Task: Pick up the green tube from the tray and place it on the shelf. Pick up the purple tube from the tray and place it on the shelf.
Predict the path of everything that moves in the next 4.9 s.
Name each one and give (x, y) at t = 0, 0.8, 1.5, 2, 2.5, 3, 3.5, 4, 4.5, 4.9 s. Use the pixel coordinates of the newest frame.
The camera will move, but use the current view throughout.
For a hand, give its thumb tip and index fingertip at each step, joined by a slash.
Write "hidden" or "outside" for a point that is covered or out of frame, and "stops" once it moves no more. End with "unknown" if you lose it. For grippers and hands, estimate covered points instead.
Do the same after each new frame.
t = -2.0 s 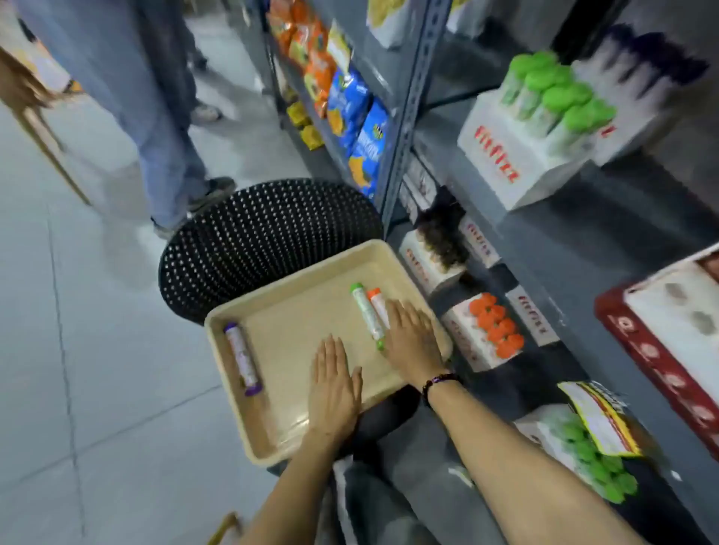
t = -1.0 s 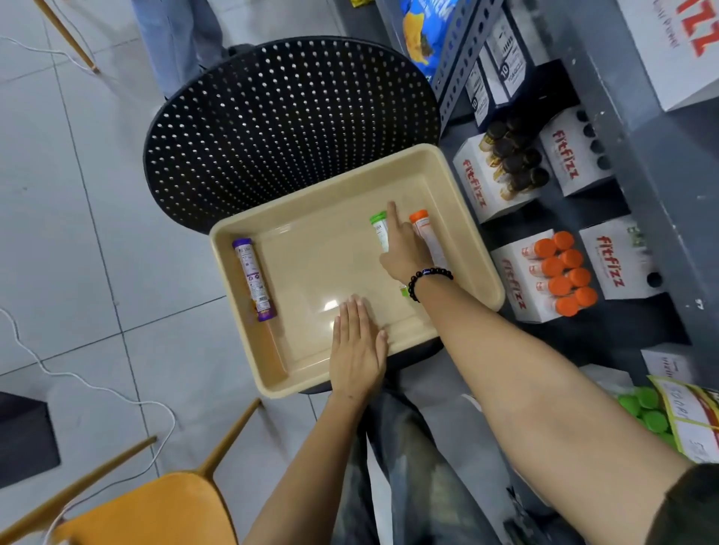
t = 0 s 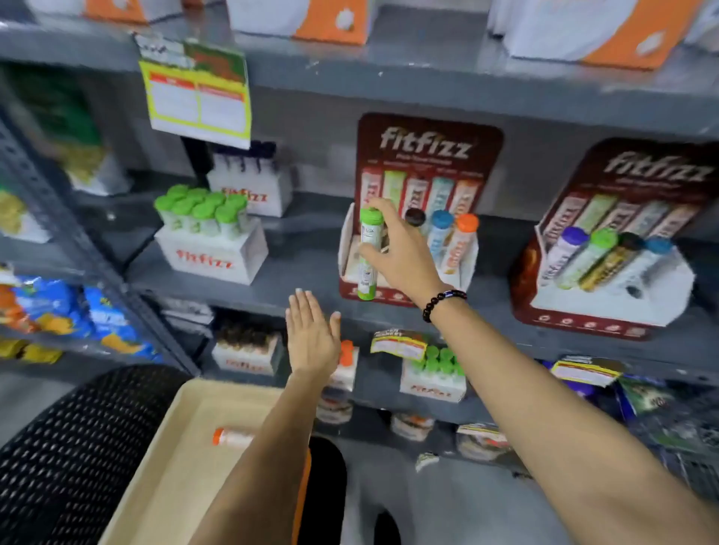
green-capped tube: (368, 253) (385, 211) (386, 229) (384, 231) (384, 236) hidden hidden hidden hidden hidden
left hand: (334, 312)/(306, 298) (348, 306)/(320, 284) (348, 305)/(319, 283) (348, 305)/(320, 283) (348, 306)/(320, 284) (323, 321)/(298, 298) (196, 530)/outside outside outside outside
right hand: (364, 247)/(365, 208) (381, 197)/(381, 178) (407, 205)/(377, 202) (399, 217)/(373, 209) (398, 225)/(370, 213) (354, 225)/(328, 202) (173, 430)/(157, 437) outside outside outside

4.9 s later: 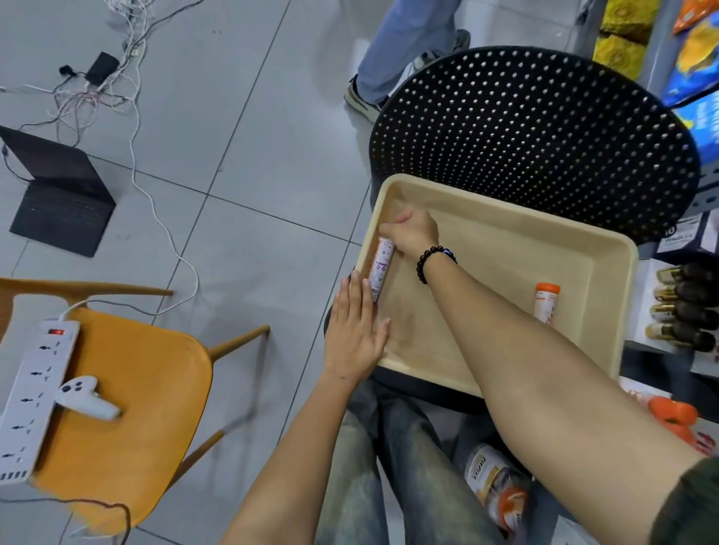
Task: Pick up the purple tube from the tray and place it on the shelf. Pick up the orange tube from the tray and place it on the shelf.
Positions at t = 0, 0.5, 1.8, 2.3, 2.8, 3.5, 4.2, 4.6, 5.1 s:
purple-capped tube: (381, 261) (530, 267) hidden outside outside outside stops
orange-capped tube: (544, 308) (544, 308) (544, 308) (544, 308) (544, 308) (544, 308) (544, 308) (556, 332) outside
left hand: (386, 314)/(360, 281) (461, 327)/(429, 294) outside outside outside outside/(682, 371) (499, 367)/(479, 334) (511, 367)/(478, 338) (676, 531)/(640, 449)
right hand: (383, 231)/(391, 230) (569, 253)/(567, 231) unknown

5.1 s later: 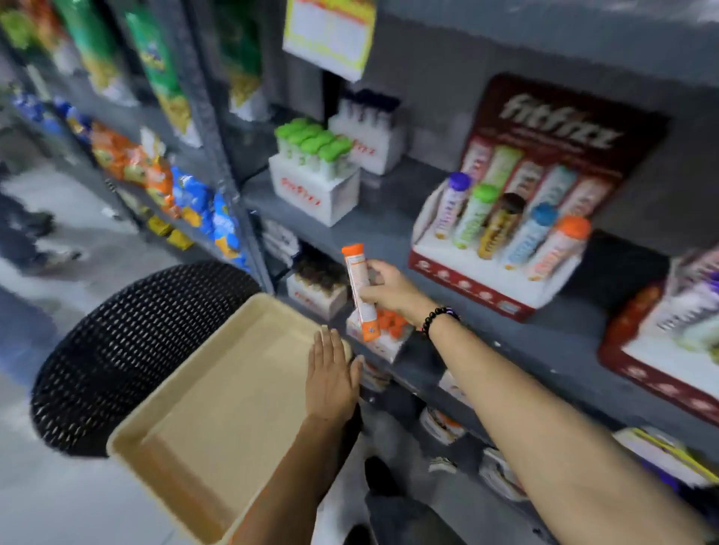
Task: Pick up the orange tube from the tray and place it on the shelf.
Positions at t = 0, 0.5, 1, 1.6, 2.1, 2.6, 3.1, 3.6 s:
orange-capped tube: (362, 292) outside outside outside outside outside outside outside
left hand: (356, 353)/(333, 347) (592, 371)/(542, 328) (603, 369)/(570, 324) stops
right hand: (361, 295)/(351, 274) (694, 307)/(689, 270) outside outside outside outside outside outside

